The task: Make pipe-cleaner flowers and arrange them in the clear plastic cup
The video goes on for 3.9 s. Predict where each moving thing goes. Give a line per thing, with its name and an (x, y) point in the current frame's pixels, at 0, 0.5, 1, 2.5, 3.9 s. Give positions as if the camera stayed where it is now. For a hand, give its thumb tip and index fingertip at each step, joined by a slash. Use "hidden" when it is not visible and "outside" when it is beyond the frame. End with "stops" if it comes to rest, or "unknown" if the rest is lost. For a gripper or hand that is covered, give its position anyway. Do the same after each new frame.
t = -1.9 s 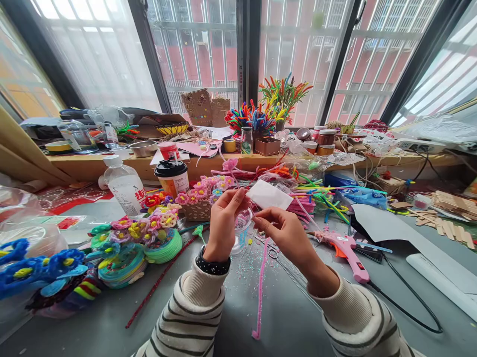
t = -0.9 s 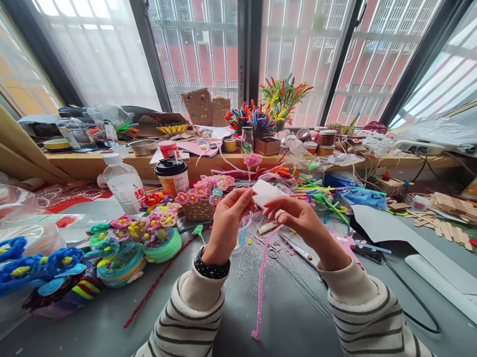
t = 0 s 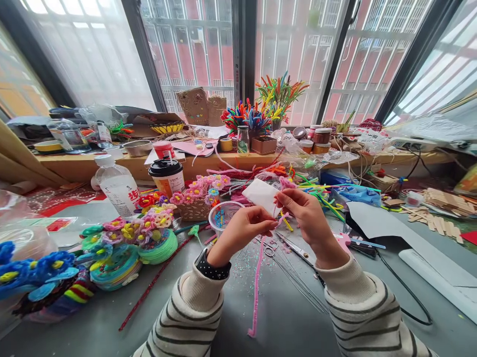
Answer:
left hand: (281, 225)/(275, 228) (282, 228)/(279, 229) (288, 226)/(278, 230) (289, 236)/(284, 238) (266, 149)/(264, 145)

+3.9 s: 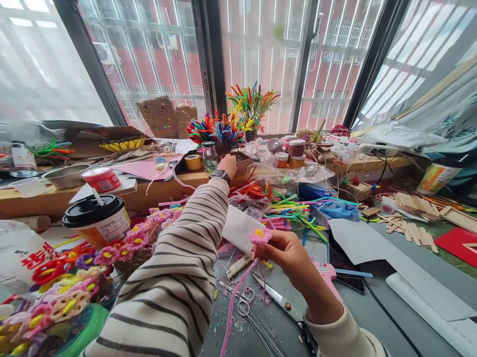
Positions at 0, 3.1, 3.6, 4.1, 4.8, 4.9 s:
pink pipe-cleaner flower on wire stem: (260, 236) (256, 229) (256, 230) (237, 253) (231, 253) (235, 249)
right hand: (255, 247)/(251, 253) (246, 252)/(246, 252) (247, 255)/(247, 257) (221, 294)/(221, 293) (210, 298)/(212, 294) (213, 294)/(215, 292)

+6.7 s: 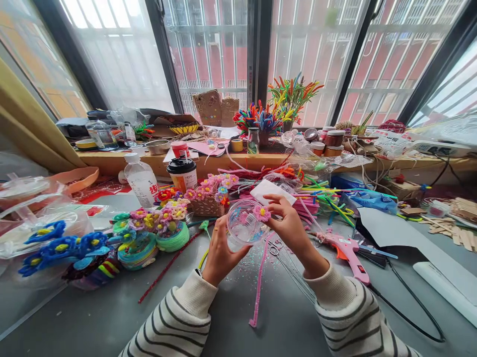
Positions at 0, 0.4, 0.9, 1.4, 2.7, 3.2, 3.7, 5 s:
pink pipe-cleaner flower on wire stem: (262, 212) (276, 197) (243, 219) stops
clear plastic cup with blue print: (244, 224) (242, 221) (208, 213) (204, 215) (202, 215) (205, 216) hidden (213, 215)
long pink pipe cleaner: (259, 280) (259, 280) (259, 280) (259, 280) hidden (290, 169) (234, 171) hidden
left hand: (249, 241)/(232, 214) (247, 238)/(227, 213) (206, 216)/(198, 207) (201, 215)/(197, 206) (205, 214)/(199, 208) (200, 217)/(200, 210) unknown
right hand: (258, 215)/(259, 216) (271, 204)/(269, 202) (257, 213)/(257, 213) (279, 246)/(263, 236) (271, 224)/(267, 224) (281, 185)/(284, 184) (257, 189)/(254, 188) (250, 209)/(248, 205)

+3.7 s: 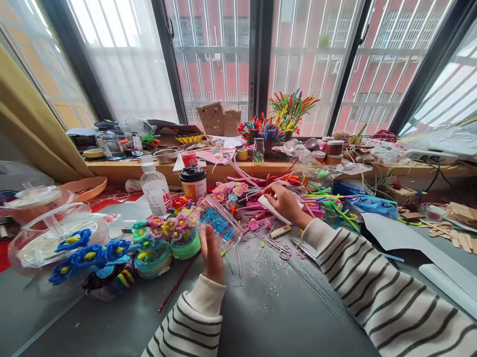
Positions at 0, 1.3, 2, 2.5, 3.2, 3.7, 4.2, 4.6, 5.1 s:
clear plastic cup with blue print: hidden (231, 220) (258, 226) (259, 228) (260, 229) (263, 231) (263, 232) (265, 237) (265, 239)
right hand: (267, 196)/(264, 195) (262, 215)/(259, 211) (262, 241)/(261, 225) (270, 241)/(264, 227) (264, 247)/(262, 227) (257, 259)/(258, 231) unknown

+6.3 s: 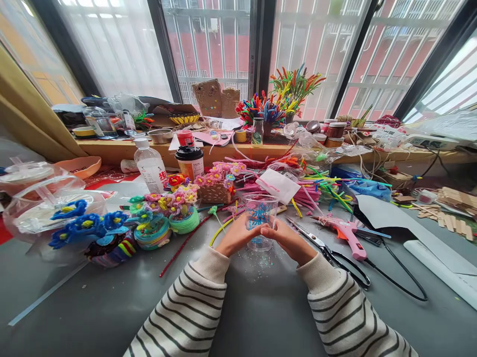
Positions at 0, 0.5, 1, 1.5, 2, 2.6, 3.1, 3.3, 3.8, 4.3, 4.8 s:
clear plastic cup with blue print: (260, 220) (262, 219) (264, 216) (234, 194) (224, 194) (227, 191) (226, 192) (225, 191) (210, 194) (192, 196) (197, 194)
white folded tissue: (278, 185) (278, 185) (278, 185) (278, 185) (278, 185) (273, 179) (269, 190) stops
left hand: (266, 224)/(266, 215) (254, 211)/(269, 216) (273, 236)/(271, 221) (250, 210)/(240, 203) (241, 204)/(234, 200) (244, 205)/(235, 200) (243, 204)/(233, 200) (242, 205)/(231, 200) (233, 203)/(215, 198) (211, 202)/(199, 194) (212, 203)/(206, 197)
right hand: (260, 230)/(250, 216) (258, 227)/(252, 216) (262, 220)/(257, 212) (315, 235)/(317, 220) (333, 255)/(333, 249) (276, 197)/(277, 192) (334, 195)/(326, 195) (323, 194)/(314, 194) (283, 204)/(277, 203) (288, 231)/(285, 231) (286, 230)/(290, 226)

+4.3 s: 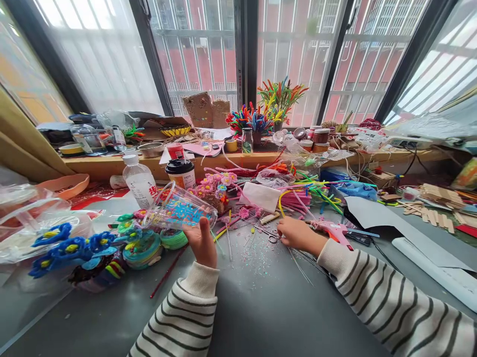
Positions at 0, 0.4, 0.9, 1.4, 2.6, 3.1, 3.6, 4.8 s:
clear plastic cup with blue print: (183, 211) (188, 208) (193, 207) (205, 204) (242, 218) (244, 219) (263, 247) hidden
left hand: (202, 216)/(190, 208) (203, 216)/(197, 211) (209, 215)/(202, 208) (217, 213)/(208, 210) (244, 223)/(245, 238) (251, 236)/(244, 225) (256, 262)/(246, 258) unknown
right hand: (282, 239)/(280, 239) (280, 238)/(284, 233) (287, 241)/(282, 241) (285, 237)/(290, 246) (295, 252)/(293, 259) (295, 244)/(292, 253) (293, 259)/(296, 266) (312, 257)/(320, 265)

